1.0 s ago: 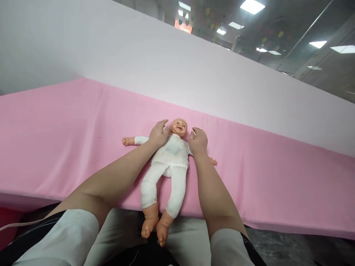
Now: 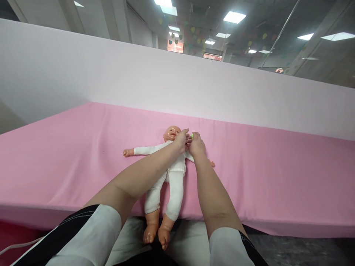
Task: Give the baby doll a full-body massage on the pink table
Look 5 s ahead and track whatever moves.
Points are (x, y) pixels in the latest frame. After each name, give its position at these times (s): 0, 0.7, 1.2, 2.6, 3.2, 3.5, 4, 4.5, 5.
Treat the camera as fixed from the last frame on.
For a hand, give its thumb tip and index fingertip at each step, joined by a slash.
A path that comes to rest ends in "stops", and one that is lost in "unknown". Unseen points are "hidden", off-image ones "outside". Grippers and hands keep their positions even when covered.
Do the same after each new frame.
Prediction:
left hand: (190, 128)/(189, 134) (157, 132)/(168, 134) (148, 130)/(164, 129) (143, 127)/(162, 128) (150, 130)/(171, 131) (144, 128)/(165, 129) (145, 129)/(161, 130) (164, 148)/(168, 147) (163, 147)/(166, 147)
right hand: (191, 144)/(192, 133) (163, 148)/(163, 137) (144, 166)/(146, 143) (151, 160)/(154, 142) (146, 168)/(147, 143) (151, 162)/(154, 142) (149, 164)/(145, 152) (164, 168)/(160, 161) (162, 174)/(161, 159)

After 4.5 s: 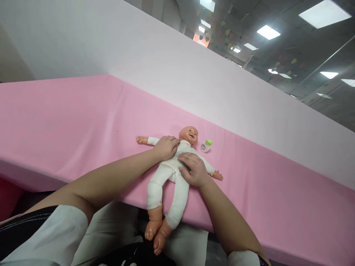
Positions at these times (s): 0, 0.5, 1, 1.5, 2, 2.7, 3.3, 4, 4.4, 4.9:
left hand: (178, 145)/(181, 145) (178, 144)/(178, 144) (183, 155)/(186, 153) (187, 166)/(194, 159) (178, 146)/(181, 143) (177, 145)/(181, 143) (189, 178)/(194, 173) (176, 143)/(178, 144) (176, 143)/(178, 144) (185, 164)/(190, 166)
right hand: (179, 167)/(175, 158) (174, 172)/(174, 156) (193, 154)/(192, 151) (193, 154)/(192, 151) (185, 159)/(186, 148) (183, 162)/(182, 150) (195, 154)/(192, 151) (167, 193)/(160, 180) (180, 165)/(179, 152) (197, 155)/(192, 151)

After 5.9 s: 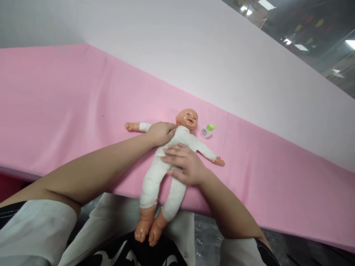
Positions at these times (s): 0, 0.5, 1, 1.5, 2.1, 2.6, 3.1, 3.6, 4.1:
left hand: (175, 129)/(177, 129) (172, 130)/(177, 128) (167, 136)/(173, 137) (160, 129)/(162, 131) (149, 120)/(142, 115) (150, 116)/(144, 103) (149, 112)/(148, 107) stops
right hand: (167, 172)/(162, 159) (182, 149)/(178, 137) (195, 148)/(190, 136) (200, 143)/(199, 138) (212, 150)/(218, 143) (221, 147)/(221, 138) (219, 144)/(219, 140) (217, 141)/(219, 144) (219, 145)/(219, 141)

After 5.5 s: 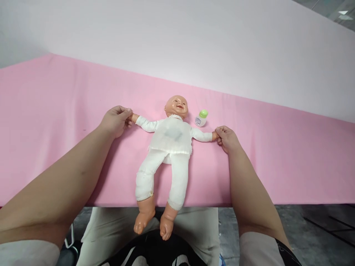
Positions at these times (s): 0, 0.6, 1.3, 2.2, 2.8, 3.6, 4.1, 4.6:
left hand: (134, 112)/(129, 113) (135, 116)/(133, 112) (134, 111)/(135, 112) (135, 114)/(136, 112) (136, 114)/(133, 114) (136, 116)/(135, 114) (135, 114)/(136, 113) (141, 120)/(132, 118)

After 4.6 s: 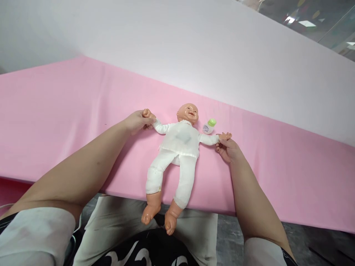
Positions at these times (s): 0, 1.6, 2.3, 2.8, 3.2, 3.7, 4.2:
right hand: (218, 139)/(219, 137) (210, 140)/(216, 134) (210, 140)/(212, 131) (213, 137)/(219, 129) (199, 149)/(193, 142) (209, 139)/(213, 130) (214, 137)/(218, 131)

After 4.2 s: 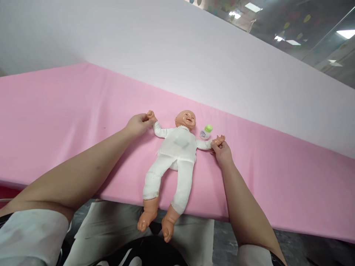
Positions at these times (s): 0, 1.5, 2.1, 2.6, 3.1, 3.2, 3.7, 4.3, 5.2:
right hand: (211, 142)/(215, 137) (212, 142)/(214, 138) (192, 154)/(188, 149) (222, 140)/(223, 137) (207, 145)/(210, 137) (199, 150)/(198, 141) (208, 144)/(215, 133) (212, 142)/(220, 134) (215, 141)/(224, 133)

